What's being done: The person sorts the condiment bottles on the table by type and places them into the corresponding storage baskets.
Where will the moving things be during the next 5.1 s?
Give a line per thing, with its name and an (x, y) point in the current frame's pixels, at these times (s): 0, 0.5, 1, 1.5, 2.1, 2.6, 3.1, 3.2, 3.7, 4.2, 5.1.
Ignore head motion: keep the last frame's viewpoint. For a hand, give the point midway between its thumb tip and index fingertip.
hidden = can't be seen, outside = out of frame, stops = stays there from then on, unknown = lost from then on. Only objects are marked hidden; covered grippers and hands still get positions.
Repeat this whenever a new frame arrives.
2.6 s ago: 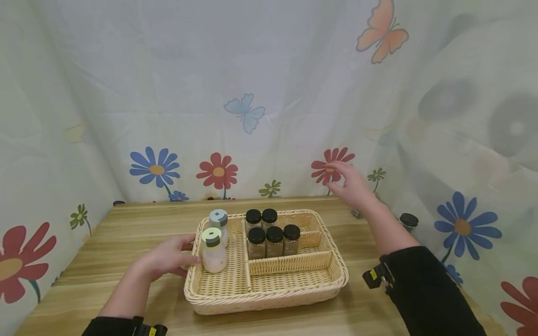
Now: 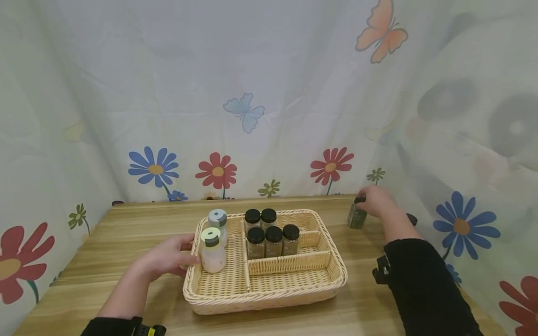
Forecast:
black-lidded jar of green herbs: (358, 213) (357, 213) (356, 214) (356, 215) (353, 212) (348, 207) (346, 204) (346, 204) (342, 204) (331, 206) (312, 217)
right hand: (359, 201) (357, 200) (358, 200) (356, 201) (353, 197) (348, 192) (346, 190) (346, 190) (341, 189) (330, 192) (310, 205)

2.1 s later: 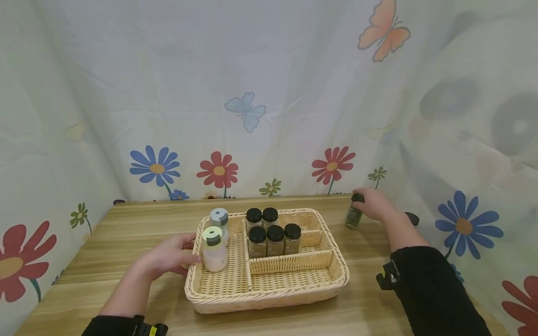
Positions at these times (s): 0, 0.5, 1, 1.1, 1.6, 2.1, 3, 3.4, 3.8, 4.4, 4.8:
black-lidded jar of green herbs: (355, 211) (350, 206) (348, 203) (347, 203) (343, 202) (332, 204) (313, 215) (300, 224) (289, 234) (272, 249) (264, 257)
right hand: (355, 196) (350, 191) (348, 189) (347, 189) (343, 189) (332, 191) (312, 204) (299, 212) (288, 222) (271, 237) (265, 242)

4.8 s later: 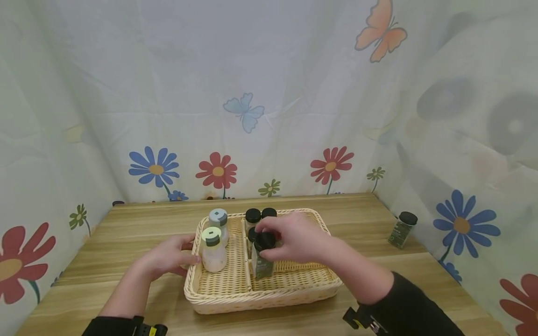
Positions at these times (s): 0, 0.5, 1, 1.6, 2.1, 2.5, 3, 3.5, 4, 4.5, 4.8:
black-lidded jar of green herbs: (263, 257) (261, 263) (260, 268) stops
right hand: (264, 242) (262, 250) (261, 255) (263, 260) (263, 257) (268, 241) (292, 216) (325, 197) (362, 189) (394, 195) (398, 204)

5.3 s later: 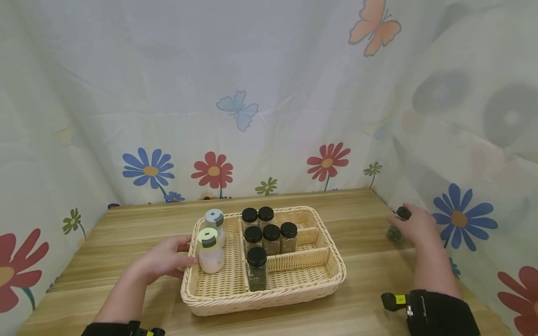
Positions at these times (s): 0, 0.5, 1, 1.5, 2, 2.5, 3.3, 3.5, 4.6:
black-lidded jar of green herbs: (398, 225) (398, 224) (397, 223) (394, 216) (386, 212) (376, 209) (362, 209) (358, 210) (333, 217)
right hand: (397, 207) (400, 209) (398, 205) (395, 200) (387, 196) (377, 194) (362, 193) (357, 194) (333, 202)

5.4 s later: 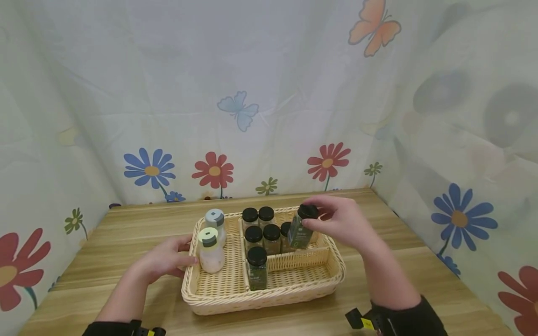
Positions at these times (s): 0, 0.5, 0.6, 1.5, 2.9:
black-lidded jar of green herbs: (303, 227) (287, 235) (285, 236) (279, 251) (276, 267)
right hand: (306, 213) (289, 221) (288, 221) (280, 237) (282, 256)

